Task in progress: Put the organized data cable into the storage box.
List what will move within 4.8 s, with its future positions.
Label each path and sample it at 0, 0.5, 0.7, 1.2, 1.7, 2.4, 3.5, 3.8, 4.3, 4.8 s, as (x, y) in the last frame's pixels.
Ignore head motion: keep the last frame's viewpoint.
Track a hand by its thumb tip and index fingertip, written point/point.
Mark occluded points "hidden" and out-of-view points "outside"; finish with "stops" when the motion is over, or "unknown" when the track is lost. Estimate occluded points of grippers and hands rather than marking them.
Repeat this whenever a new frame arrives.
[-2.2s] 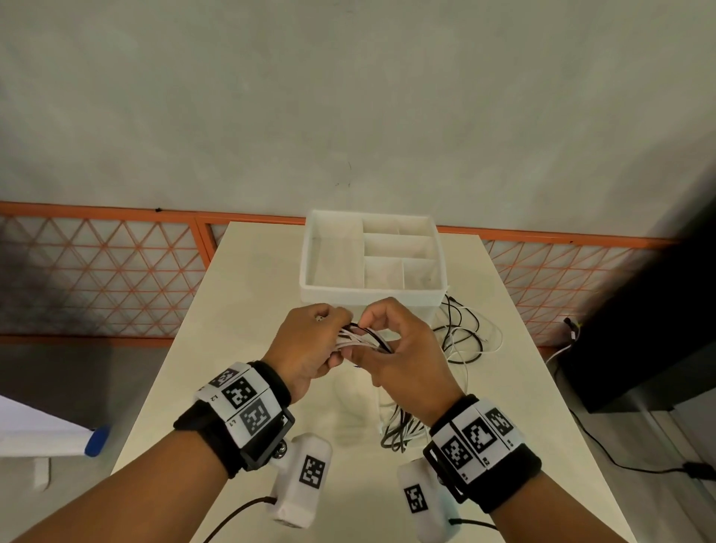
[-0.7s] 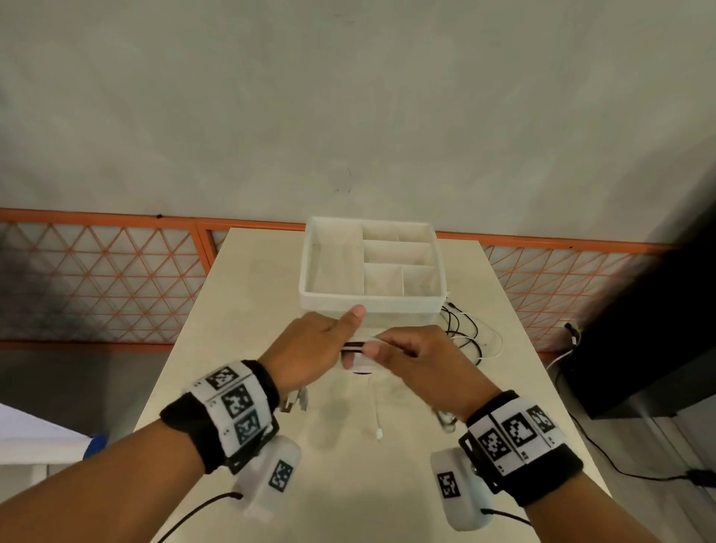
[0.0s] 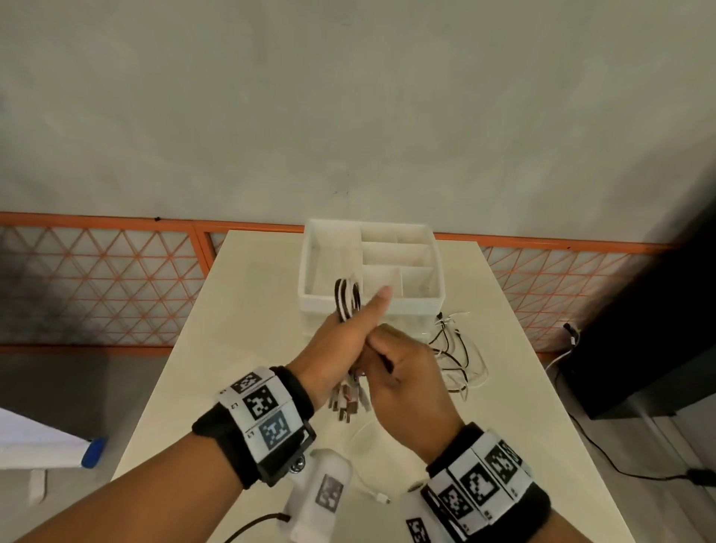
bundle of black and white data cables: (349, 341) (357, 349) (343, 332) (327, 335) (335, 343) (328, 351) (332, 330) (320, 320) (318, 315) (306, 306)
left hand: (393, 292)/(380, 339) (388, 342)/(388, 359) (373, 305)/(373, 331) (366, 302)/(361, 328) (351, 343)/(349, 358) (367, 324)/(368, 338) (352, 326)/(361, 311) (332, 306)/(342, 288) (339, 302)/(346, 281) (322, 279)/(325, 264)
right hand: (367, 347)/(351, 357) (380, 298)/(359, 284) (355, 322)/(344, 295) (372, 378)/(403, 390) (385, 328)/(408, 345) (361, 351)/(342, 344) (334, 386)/(349, 299) (342, 377)/(362, 401) (333, 374)/(383, 395) (385, 365)/(396, 355)

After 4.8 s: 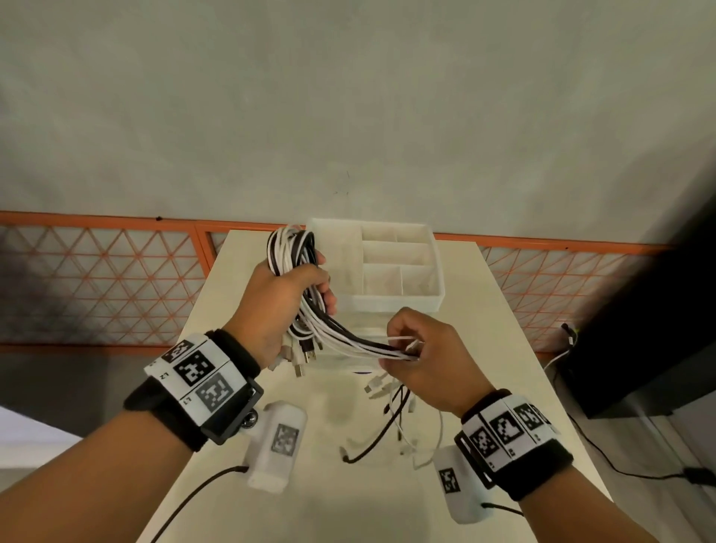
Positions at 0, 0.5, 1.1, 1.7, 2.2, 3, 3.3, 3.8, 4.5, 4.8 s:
bundle of black and white data cables: (308, 302) (317, 300) (320, 298) (358, 366) (343, 333) (328, 323) (325, 306) (330, 338) (348, 358) (361, 362)
left hand: (324, 276)/(327, 261) (332, 267)/(334, 254) (340, 275)/(345, 262) (399, 370)/(379, 372) (360, 342)/(362, 344) (367, 281)/(360, 297) (345, 284)/(346, 277) (347, 341)/(365, 321) (391, 351)/(385, 361) (401, 366)/(400, 346)
right hand: (385, 361)/(396, 350) (382, 397)/(394, 363) (315, 363)/(326, 368) (404, 365)/(412, 368) (395, 314)/(395, 323) (348, 340)/(332, 305) (348, 355)/(351, 321) (368, 376)/(364, 378) (395, 343)/(373, 352) (389, 349)/(388, 358)

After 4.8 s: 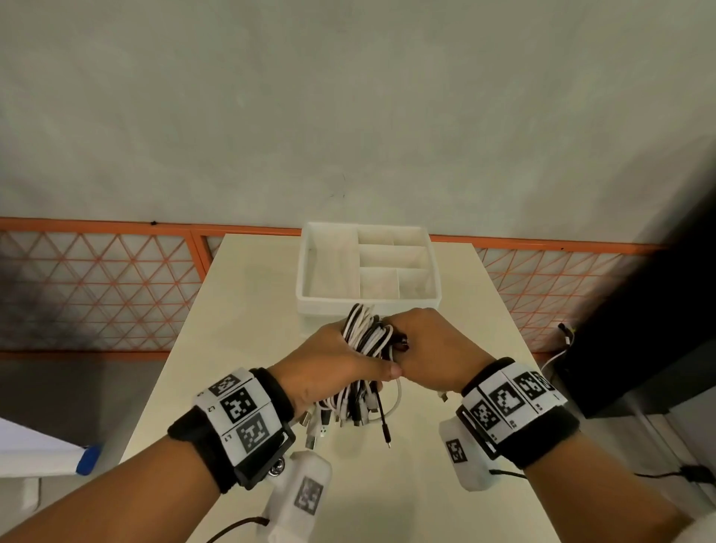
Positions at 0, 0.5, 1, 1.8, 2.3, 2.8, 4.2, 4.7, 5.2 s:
bundle of black and white data cables: (358, 367) (327, 346) (340, 340) (338, 344) (341, 348) (333, 353) (333, 351) (332, 349) (348, 334)
left hand: (398, 372)/(398, 351) (355, 334)/(351, 345) (370, 304)/(378, 316) (366, 321)/(376, 322) (383, 319)/(376, 332) (360, 325)/(362, 337) (356, 332)/(367, 332) (354, 331)/(365, 328) (368, 334)/(377, 326)
right hand: (387, 353)/(386, 363) (396, 318)/(382, 329) (372, 314)/(362, 331) (381, 313)/(370, 301) (367, 343)/(358, 350) (402, 301)/(389, 300) (345, 341)/(352, 326) (356, 339)/(358, 304) (335, 380)/(344, 291)

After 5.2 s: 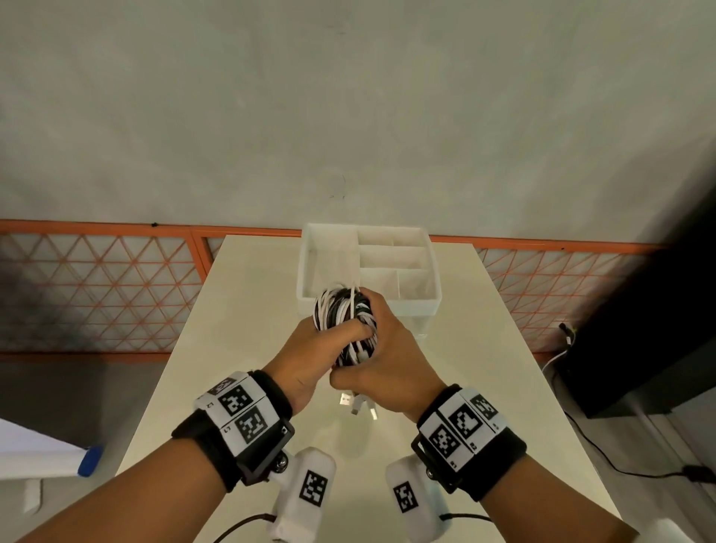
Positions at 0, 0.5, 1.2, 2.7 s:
bundle of black and white data cables: (348, 335) (343, 363) (387, 369) (354, 376)
translucent plastic drawer: hidden hidden (359, 361) (361, 399)
left hand: (368, 334)/(377, 326) (351, 353)/(341, 345) (370, 344)/(369, 346) (347, 386)/(352, 375)
right hand: (335, 380)/(344, 292) (332, 404)/(342, 328) (388, 402)/(388, 345) (345, 396)/(335, 352)

